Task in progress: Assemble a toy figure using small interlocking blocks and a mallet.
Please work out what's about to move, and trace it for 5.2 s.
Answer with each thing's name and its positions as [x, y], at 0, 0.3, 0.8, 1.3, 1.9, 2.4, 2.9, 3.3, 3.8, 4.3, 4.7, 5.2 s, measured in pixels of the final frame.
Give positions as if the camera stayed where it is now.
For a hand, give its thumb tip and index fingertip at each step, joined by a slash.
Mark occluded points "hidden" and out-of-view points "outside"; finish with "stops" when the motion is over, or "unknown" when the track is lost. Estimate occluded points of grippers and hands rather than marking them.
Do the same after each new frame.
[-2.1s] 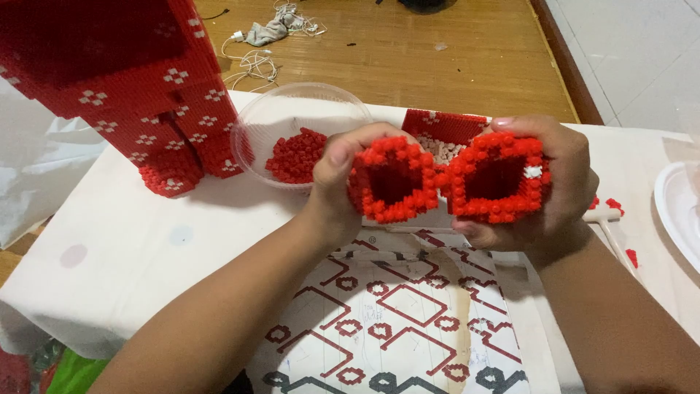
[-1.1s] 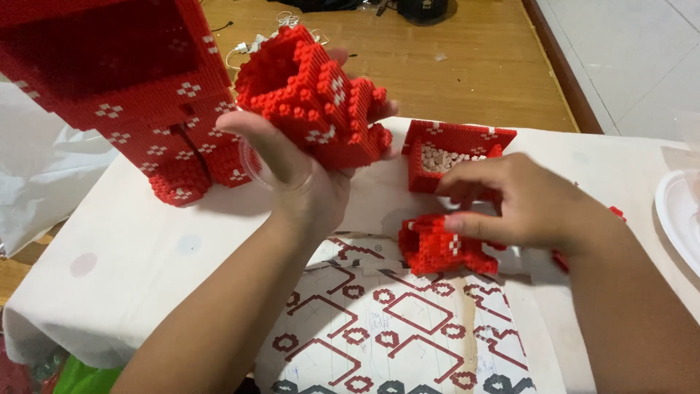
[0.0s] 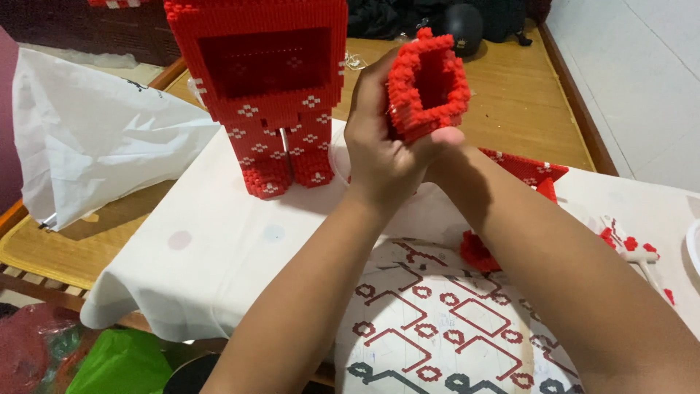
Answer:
hollow red block limb piece: [427, 88] [423, 93] [417, 97] [417, 100] [443, 107] [497, 171] [507, 235] [527, 235] [526, 226] [524, 226] [524, 226] [529, 220]
tiny red block: hidden hidden hidden hidden hidden [572, 173] [511, 282] [522, 278] [514, 263] stops
left hand: [455, 143]/[402, 53] [450, 146]/[399, 58] [439, 154]/[399, 66] [443, 160]/[395, 71] [461, 173]/[419, 71] [522, 223]/[505, 132] [502, 303]/[515, 194] [516, 291]/[542, 197] [510, 262]/[533, 195] [507, 262]/[534, 193] [506, 261]/[532, 192] [520, 260]/[541, 185]
right hand: [379, 150]/[392, 157] [388, 141]/[399, 148] [416, 165]/[422, 171] [428, 156]/[437, 165] [455, 158]/[463, 168] [560, 173]/[586, 174] [501, 296]/[538, 268] [510, 290]/[541, 282] [523, 290]/[528, 264] [521, 284]/[531, 270] [521, 289]/[533, 269] [522, 289]/[536, 266]

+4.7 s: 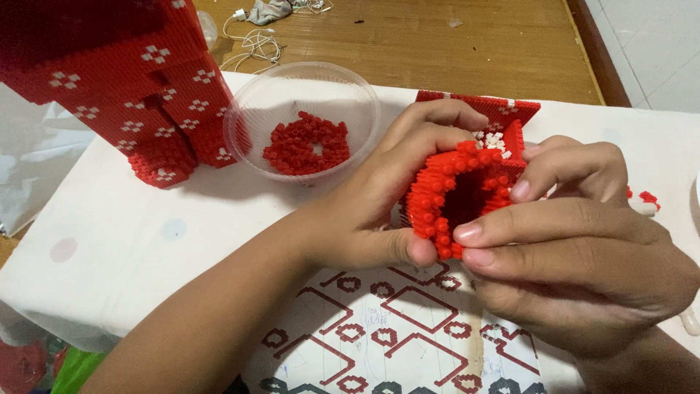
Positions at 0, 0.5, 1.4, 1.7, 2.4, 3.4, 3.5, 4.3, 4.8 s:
hollow red block limb piece: [459, 199] [464, 191] [486, 213] [480, 208] [373, 114] [404, 178] [398, 179] [395, 188] [397, 187]
hollow red block limb piece with white stud: hidden hidden hidden hidden [453, 213] [510, 164] [521, 163] [509, 166] [511, 165]
left hand: [426, 255]/[478, 146] [445, 253]/[488, 135] [484, 167]/[524, 188] [479, 164]/[519, 187] [343, 84]/[403, 88] [344, 131]/[432, 180] [344, 136]/[423, 182] [342, 147]/[429, 178] [349, 143]/[430, 178]
right hand: [466, 281]/[479, 254] [472, 275]/[489, 245] [527, 219]/[541, 163] [515, 218]/[532, 171] [445, 261]/[430, 169] [453, 231]/[552, 105] [454, 225]/[564, 101] [447, 219]/[538, 92] [459, 204]/[559, 106]

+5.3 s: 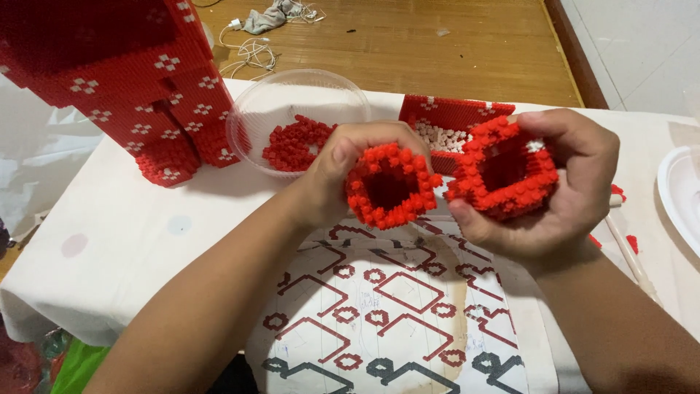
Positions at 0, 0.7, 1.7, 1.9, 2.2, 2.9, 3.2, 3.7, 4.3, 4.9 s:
hollow red block limb piece: [390, 185] [393, 181] [347, 96] [343, 92] [347, 98] [358, 108] [365, 112] [370, 115] [379, 120] [378, 121]
hollow red block limb piece with white stud: [503, 167] [504, 171] [435, 216] [433, 195] stops
left hand: [342, 151]/[424, 176] [339, 144]/[426, 166] [264, 69]/[368, 55] [267, 61]/[357, 52] [262, 70]/[376, 79] [280, 77]/[398, 90] [290, 79]/[405, 83] [296, 82]/[412, 92] [311, 85]/[419, 104] [312, 84]/[419, 107]
right hand: [458, 201]/[539, 123] [456, 198]/[563, 121] [440, 239]/[431, 165] [512, 94]/[502, 98] [471, 139]/[469, 155] [473, 146]/[473, 166] [470, 140]/[456, 144] [473, 148]/[452, 140] [468, 147]/[449, 145] [475, 145]/[459, 149]

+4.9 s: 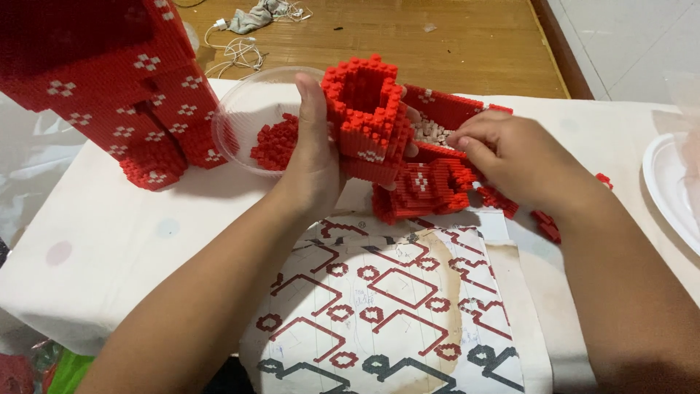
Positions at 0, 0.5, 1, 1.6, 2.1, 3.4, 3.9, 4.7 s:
hollow red block limb piece: [366, 118] [388, 114] [424, 159] [424, 156] [425, 157] [428, 161] stops
red block box of white pieces: [443, 124] [463, 111] stops
tiny white block: hidden [487, 111] [446, 189] [439, 192] [433, 194] [433, 198] [435, 198] [438, 196]
left hand: [299, 81]/[407, 103] [407, 159]/[412, 105] [431, 235]/[433, 114] [423, 236]/[429, 110] [420, 235]/[433, 108] [421, 240]/[430, 113] [421, 240]/[434, 113] [438, 238]/[439, 112]
right hand: [465, 140]/[449, 144] [475, 115]/[502, 106] [435, 195]/[457, 176] [435, 188]/[442, 177] [435, 197]/[447, 180] [439, 205]/[446, 183] stops

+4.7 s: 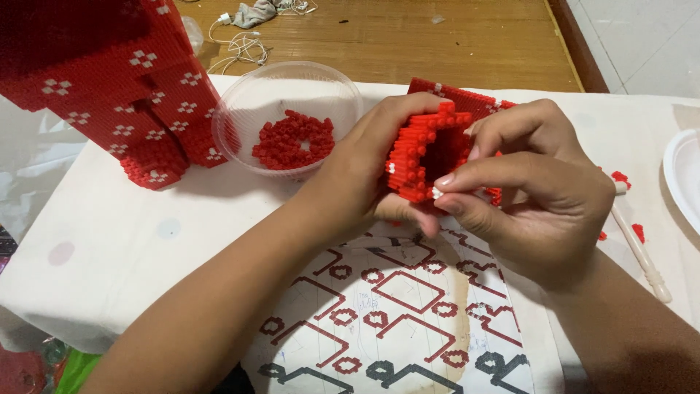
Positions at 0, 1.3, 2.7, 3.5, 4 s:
hollow red block limb piece: [430, 154] [423, 159] [439, 231] [449, 247] [443, 244]
tiny white block: [437, 193] [484, 153] [481, 264] [487, 285] [485, 274]
left hand: [438, 235]/[439, 105] [417, 137]/[404, 80] [445, 236]/[444, 205] [455, 270]/[437, 231] [459, 261]/[444, 229]
right hand: [441, 198]/[449, 179] [449, 205]/[470, 92] [493, 271]/[417, 200] [494, 290]/[424, 220] [495, 282]/[420, 214]

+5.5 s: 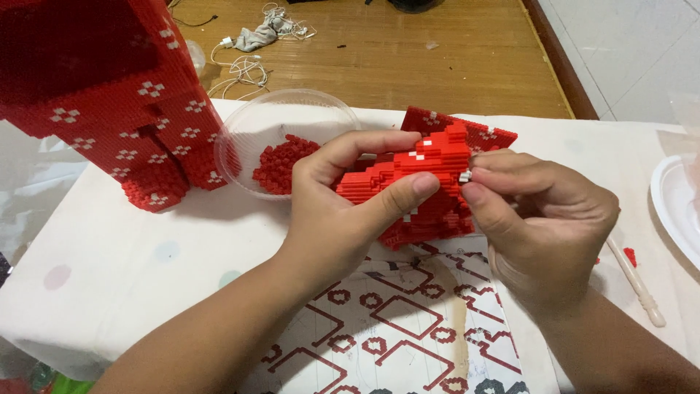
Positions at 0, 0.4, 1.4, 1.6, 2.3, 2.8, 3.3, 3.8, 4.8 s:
hollow red block limb piece: [413, 175] [417, 176] [410, 175] [412, 178] [412, 181] [407, 181] [416, 199] [412, 232] [413, 216]
tiny white block: [466, 176] [465, 180] [462, 174] [463, 179] [462, 187] [458, 174] [464, 193] [458, 245] [456, 222]
left hand: [428, 184]/[416, 145] [434, 191]/[416, 147] [422, 182]/[410, 148] [424, 184]/[414, 151] [433, 193]/[416, 151] [418, 179]/[410, 151] [421, 183]/[423, 161] [431, 217]/[431, 205] [425, 199]/[425, 182]
right hand: [468, 187]/[483, 179] [467, 187]/[484, 183] [465, 181]/[482, 170] [471, 177]/[482, 170] [465, 184]/[474, 178] [468, 177]/[480, 169] [477, 182]/[491, 163] [458, 231]/[461, 199] [469, 223]/[459, 174]

